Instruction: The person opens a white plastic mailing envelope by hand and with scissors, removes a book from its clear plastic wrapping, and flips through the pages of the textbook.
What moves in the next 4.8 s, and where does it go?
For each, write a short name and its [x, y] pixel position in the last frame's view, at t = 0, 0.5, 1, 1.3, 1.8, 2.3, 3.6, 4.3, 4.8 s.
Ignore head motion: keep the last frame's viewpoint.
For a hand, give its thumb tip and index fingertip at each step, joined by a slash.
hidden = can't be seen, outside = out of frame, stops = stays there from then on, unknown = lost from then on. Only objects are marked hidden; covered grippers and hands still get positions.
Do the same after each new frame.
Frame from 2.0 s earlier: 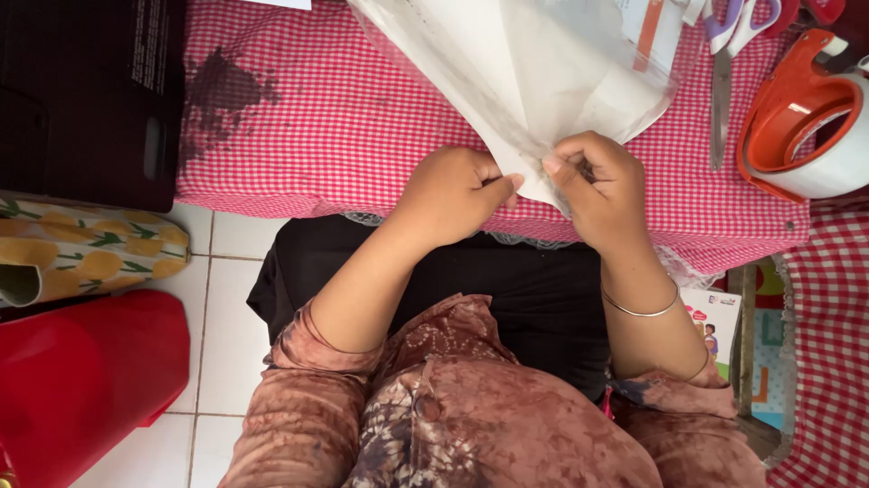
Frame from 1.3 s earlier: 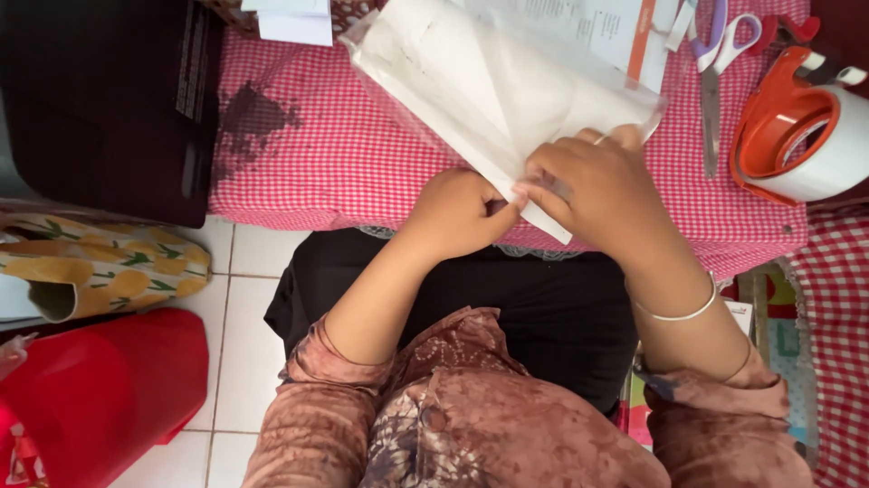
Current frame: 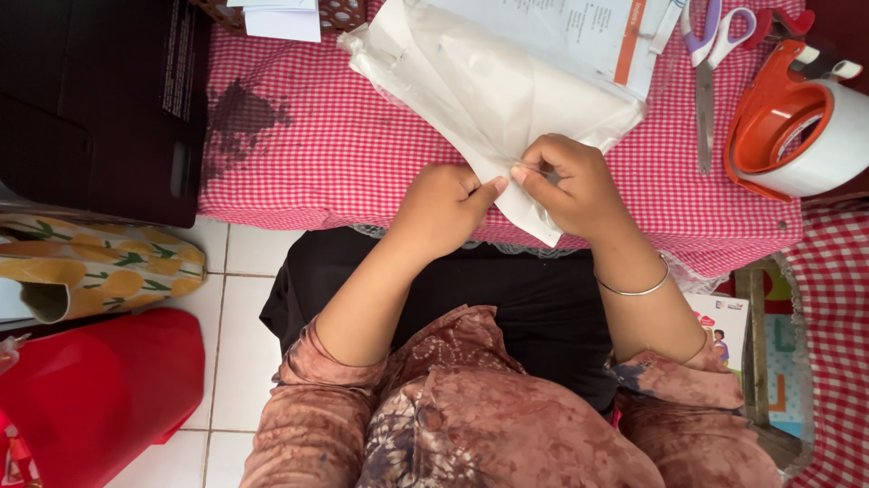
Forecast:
white book in clear plastic wrapping: [516, 92] [505, 84] [497, 82] [494, 83] [496, 83] [483, 90] [479, 89] [465, 91] [461, 83]
left hand: [495, 182]/[482, 213] [463, 169]/[459, 204] [457, 174]/[450, 217] [455, 171]/[449, 217] [453, 174]/[448, 219] [424, 178]/[429, 214] [418, 179]/[417, 213] [379, 174]/[379, 212] [373, 169]/[376, 203]
right hand: [518, 171]/[528, 179] [493, 192]/[501, 171] [465, 168]/[478, 177] [466, 165]/[481, 172] [465, 160]/[479, 169] [461, 187]/[459, 167] [436, 170]/[450, 179] [392, 166]/[414, 171] [395, 161]/[413, 170]

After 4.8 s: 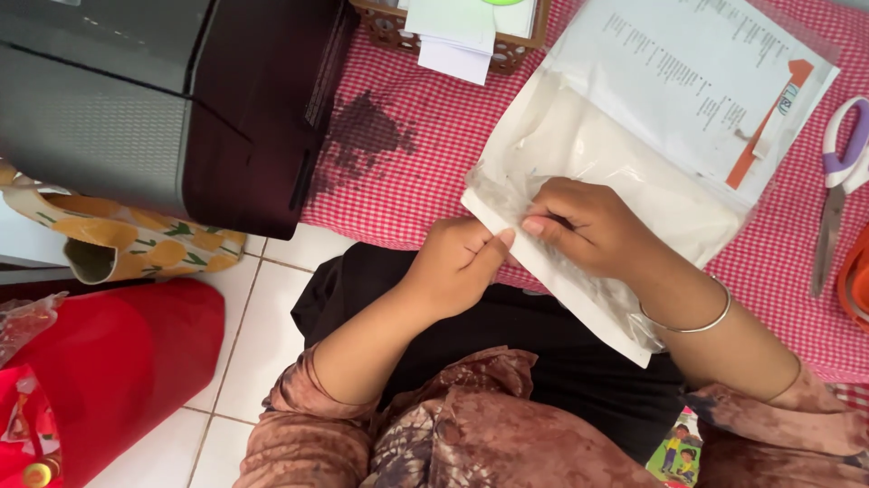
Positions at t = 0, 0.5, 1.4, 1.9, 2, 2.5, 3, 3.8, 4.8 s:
white book in clear plastic wrapping: [631, 169] [630, 167] [617, 167] [617, 157] stops
left hand: [510, 232]/[502, 266] [511, 233]/[498, 268] [485, 213]/[483, 251] [484, 215]/[475, 256] [483, 215]/[473, 258] [489, 228]/[471, 251] [487, 216]/[477, 234] [484, 205]/[479, 223] [487, 212]/[479, 232]
right hand: [524, 222]/[535, 232] [530, 217]/[539, 232] [490, 204]/[511, 226] [512, 197]/[529, 224] [511, 198]/[529, 226] [490, 205]/[503, 206] [494, 192]/[504, 209] [490, 191]/[494, 194] [487, 192]/[494, 202]

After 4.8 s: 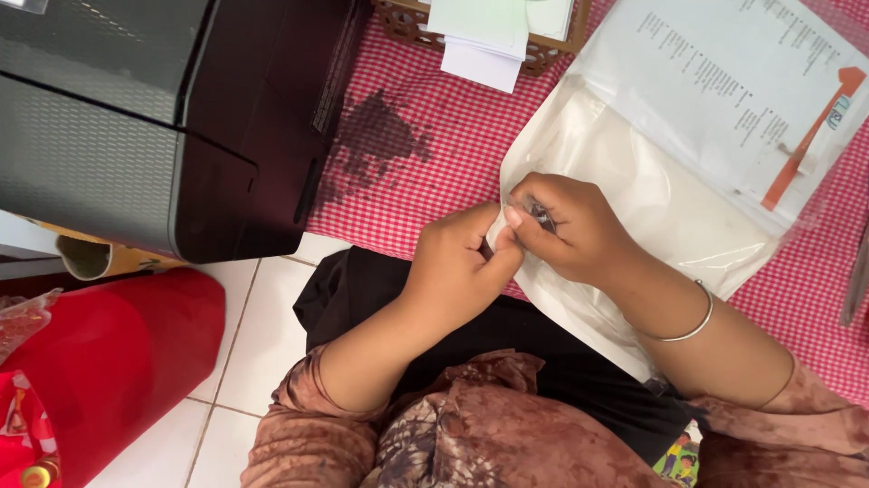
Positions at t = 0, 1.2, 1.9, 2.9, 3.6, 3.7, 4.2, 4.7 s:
left hand: [508, 232]/[498, 253] [511, 236]/[495, 252] [509, 236]/[495, 246] [513, 236]/[502, 264] [522, 262]/[496, 285] [521, 260]/[494, 285] stops
right hand: [508, 209]/[514, 218] [520, 201]/[524, 214] [521, 202]/[525, 220] [519, 275]/[531, 242] [529, 250]/[541, 254] [530, 249]/[542, 253] [536, 240]/[547, 246] [538, 236]/[551, 243]

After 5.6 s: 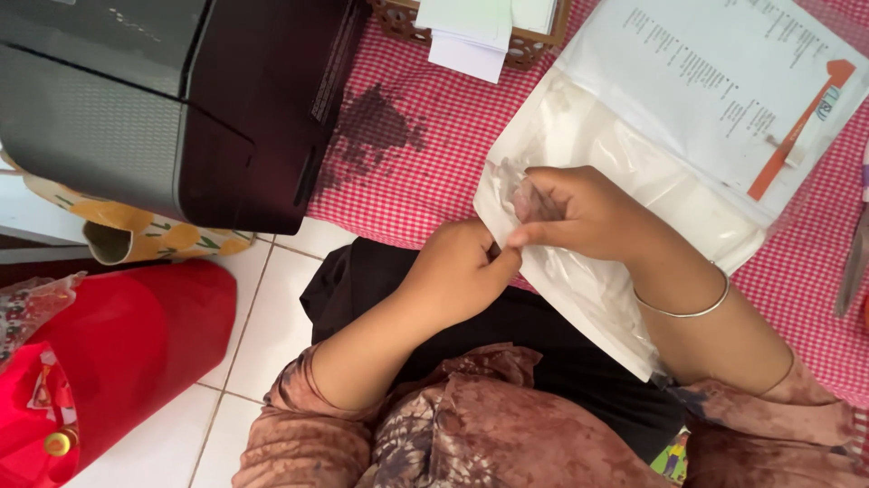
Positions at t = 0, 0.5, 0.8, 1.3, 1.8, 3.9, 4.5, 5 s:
white book in clear plastic wrapping: [646, 171] [638, 168] [637, 170] [640, 172] [692, 227] [716, 265] [731, 311] [727, 313]
purple and white scissors: [864, 224] [864, 224] [864, 224] [864, 224] [864, 224] hidden [718, 480] [719, 485]
left hand: [514, 254]/[502, 270] [508, 237]/[492, 262] [512, 234]/[499, 262] [506, 240]/[492, 272] [567, 356]/[547, 305] [590, 341]/[603, 329] [607, 355]/[616, 352] [609, 355]/[620, 354]
right hand: [509, 241]/[526, 226] [510, 224]/[528, 228] [518, 221]/[532, 231] [518, 219]/[537, 227] [574, 328]/[607, 310] outside outside outside

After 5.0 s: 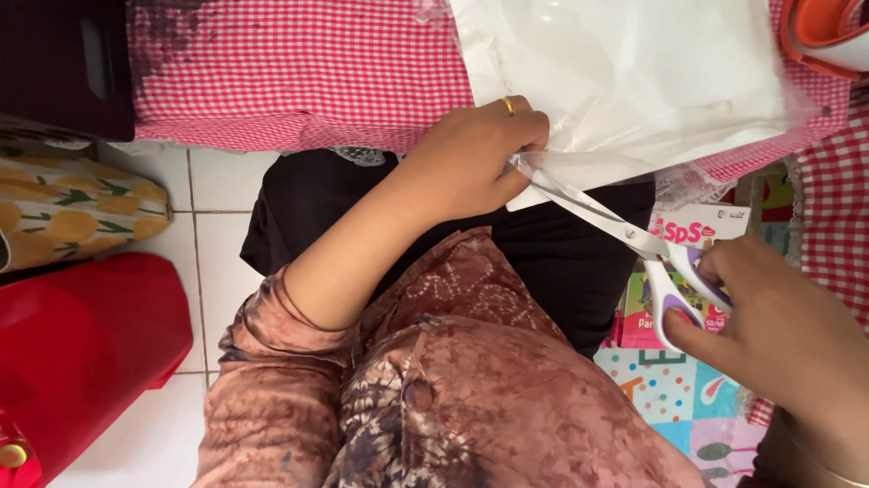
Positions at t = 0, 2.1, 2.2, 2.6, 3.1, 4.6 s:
white book in clear plastic wrapping: [618, 65] [581, 31] [571, 27] [550, 10] [533, 11] [529, 13]
purple and white scissors: [648, 245] hidden outside outside stops
left hand: [520, 168]/[530, 162] [480, 160]/[485, 139] [464, 151]/[469, 127] [444, 136]/[441, 116] [462, 162]/[459, 167] [451, 151]/[456, 204]

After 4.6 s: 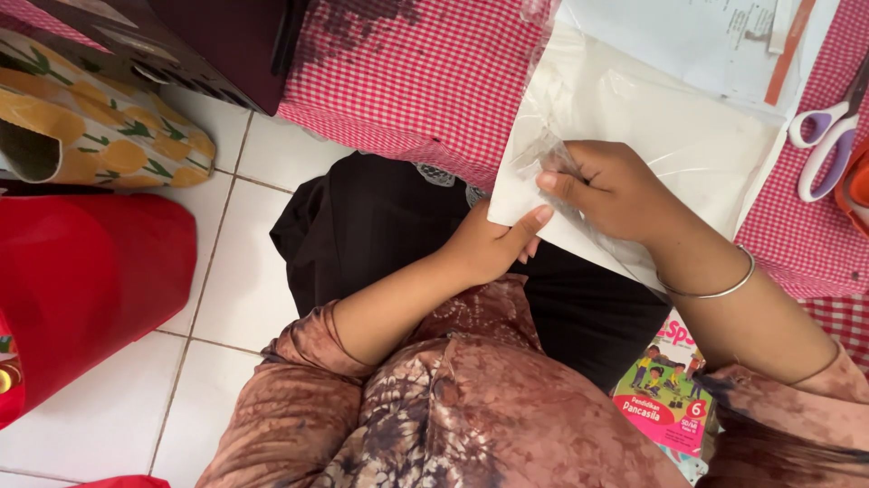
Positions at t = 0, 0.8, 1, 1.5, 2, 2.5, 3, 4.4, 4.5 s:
left hand: [547, 207]/[531, 255] [548, 211]/[531, 259] [545, 210]/[529, 257] [544, 209]/[529, 258] [543, 210]/[529, 261] [540, 208]/[524, 260] [538, 215]/[524, 260] [542, 215]/[542, 182] [546, 214]/[541, 179]
right hand: [544, 176]/[560, 190] [558, 172]/[569, 187] [557, 172]/[570, 188] [560, 169]/[574, 187] [565, 166]/[576, 182] [569, 159]/[578, 180] [581, 165]/[589, 186] [570, 182]/[590, 190] [567, 183]/[586, 189]

